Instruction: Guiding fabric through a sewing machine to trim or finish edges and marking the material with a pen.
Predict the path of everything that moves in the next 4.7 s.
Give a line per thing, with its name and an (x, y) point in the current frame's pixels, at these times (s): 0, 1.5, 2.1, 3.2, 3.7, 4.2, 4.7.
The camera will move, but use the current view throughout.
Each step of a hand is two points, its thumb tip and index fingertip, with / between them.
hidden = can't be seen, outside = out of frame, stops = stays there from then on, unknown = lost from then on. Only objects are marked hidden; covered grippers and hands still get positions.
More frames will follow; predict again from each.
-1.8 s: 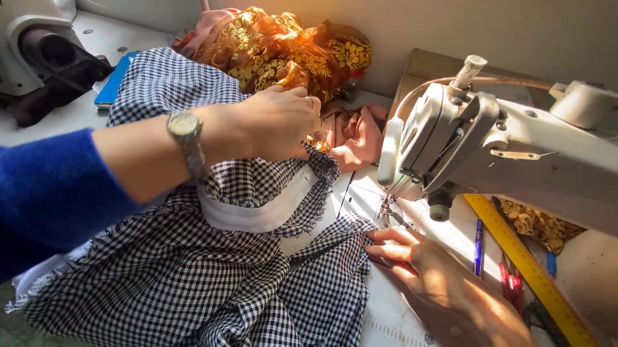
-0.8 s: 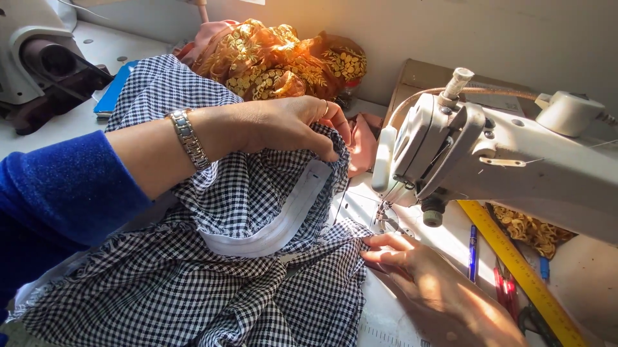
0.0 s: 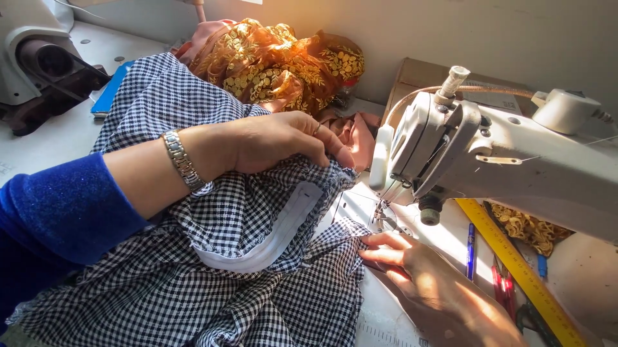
black-and-white checkered garment with white zipper: (222, 231) (239, 236) (236, 235) (243, 242) (226, 238) (236, 232) (249, 268)
left hand: (327, 164)/(351, 166) (342, 199)/(340, 193) (323, 183)/(343, 179) (316, 169)/(346, 179) (310, 217)/(354, 204) (313, 183)/(324, 180) (323, 224)/(329, 224)

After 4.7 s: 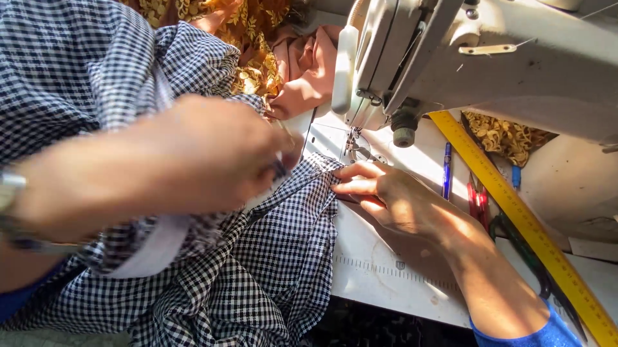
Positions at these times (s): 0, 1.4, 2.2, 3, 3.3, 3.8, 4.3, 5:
black-and-white checkered garment with white zipper: (198, 231) (212, 229) (211, 221) (216, 215) (217, 213) (225, 217) (188, 105) (222, 199)
left hand: (274, 170)/(285, 169) (259, 138)/(257, 141) (276, 209)/(258, 198) (270, 163)/(244, 155) (266, 162)/(243, 154) (276, 165)/(289, 176) (304, 206)/(249, 202) (320, 176)/(329, 185)

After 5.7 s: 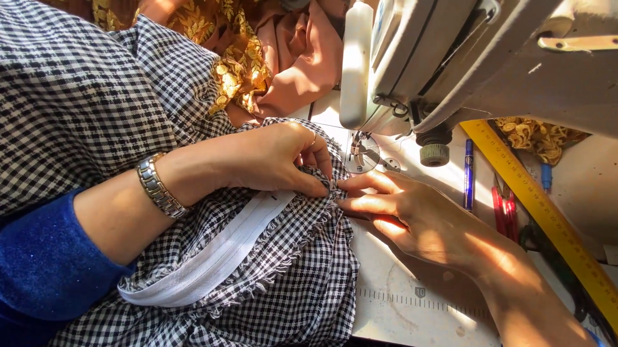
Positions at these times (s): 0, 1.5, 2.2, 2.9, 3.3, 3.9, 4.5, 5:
black-and-white checkered garment with white zipper: (203, 222) (204, 227) (213, 242) (218, 238) (219, 236) (217, 239) (214, 232) (215, 231)
left hand: (322, 195)/(326, 182) (326, 194)/(308, 194) (336, 190)/(337, 183) (328, 191)/(326, 187) (328, 192)/(325, 189) (325, 193)/(326, 193) (320, 190)/(319, 188) (320, 192)/(321, 189)
right hand: (372, 223)/(339, 212) (372, 220)/(340, 206) (372, 222)/(351, 217) (372, 224)/(344, 214) (384, 207)/(361, 187) (370, 232)/(353, 224) (366, 228)/(341, 216) (368, 226)/(337, 208)

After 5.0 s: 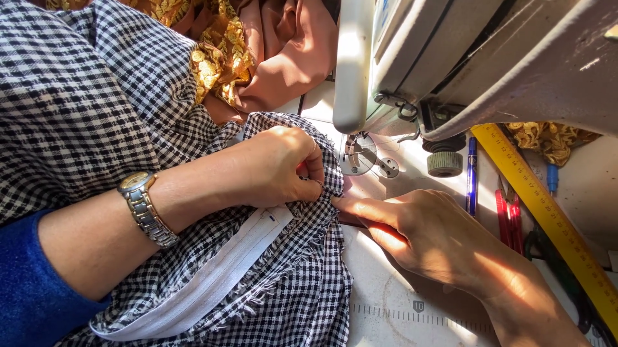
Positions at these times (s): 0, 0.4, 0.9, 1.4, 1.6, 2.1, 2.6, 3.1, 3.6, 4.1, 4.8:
black-and-white checkered garment with white zipper: (198, 236) (199, 235) (198, 235) (199, 235) (198, 235) (198, 238) (200, 244) stops
left hand: (313, 192)/(315, 188) (314, 191)/(313, 189) (312, 187)/(312, 188) (314, 186)/(313, 189) (313, 186)/(310, 191) (317, 186)/(312, 190) (321, 187)/(314, 188) (322, 190)/(314, 186) (326, 189)/(315, 187) (328, 190)/(316, 185) (322, 185)/(316, 186)
right hand: (365, 230)/(332, 209) (362, 229)/(331, 206) (376, 235)/(345, 217) (377, 242)/(343, 220) (375, 241)/(342, 227) (359, 240)/(337, 219) (353, 247)/(339, 224) (365, 255)/(340, 225) (359, 250)/(340, 229) (357, 253)/(339, 226) (356, 199)/(350, 195)

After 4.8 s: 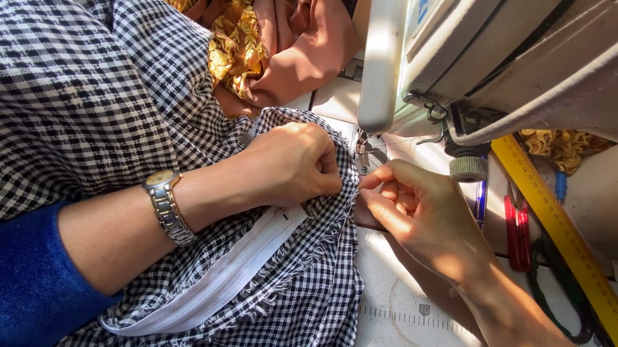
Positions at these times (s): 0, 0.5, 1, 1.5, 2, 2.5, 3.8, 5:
black-and-white checkered garment with white zipper: (212, 239) (205, 238) (204, 235) (204, 229) (202, 228) (203, 230) (200, 236) (198, 237)
left hand: (334, 182)/(327, 182) (335, 182)/(331, 180) (334, 176)/(332, 182) (333, 184)/(335, 181) (330, 176)/(323, 179) (331, 187)/(328, 180) (325, 197)/(329, 185) (328, 194)/(324, 189)
right hand: (368, 198)/(362, 193) (361, 185)/(379, 225) (369, 191)/(360, 182) (373, 191)/(375, 186) (377, 224)/(357, 224) (361, 189)/(357, 194) (348, 205)/(347, 197) (369, 236)/(358, 225)

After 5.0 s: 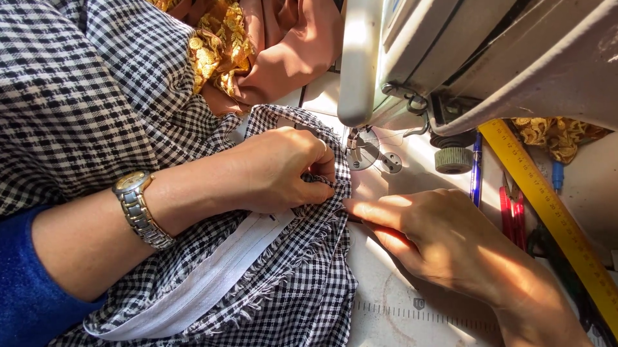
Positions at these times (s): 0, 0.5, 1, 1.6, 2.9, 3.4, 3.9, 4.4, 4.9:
black-and-white checkered garment with white zipper: (198, 239) (188, 225) (207, 241) (203, 243) (209, 251) (208, 253) (210, 255) (206, 257) (205, 258)
left hand: (326, 193)/(323, 188) (357, 169)/(332, 182) (329, 187)/(318, 190) (323, 193)/(302, 196) (326, 189)/(308, 193) (331, 188)/(314, 189) (335, 189)/(315, 186) (309, 187)/(302, 187) (307, 194)/(303, 197)
right hand: (369, 234)/(357, 224) (387, 242)/(358, 231) (360, 248)/(380, 248) (355, 248)/(363, 246) (356, 252)/(359, 245) (361, 260)/(349, 228) (360, 256)/(346, 227) stops

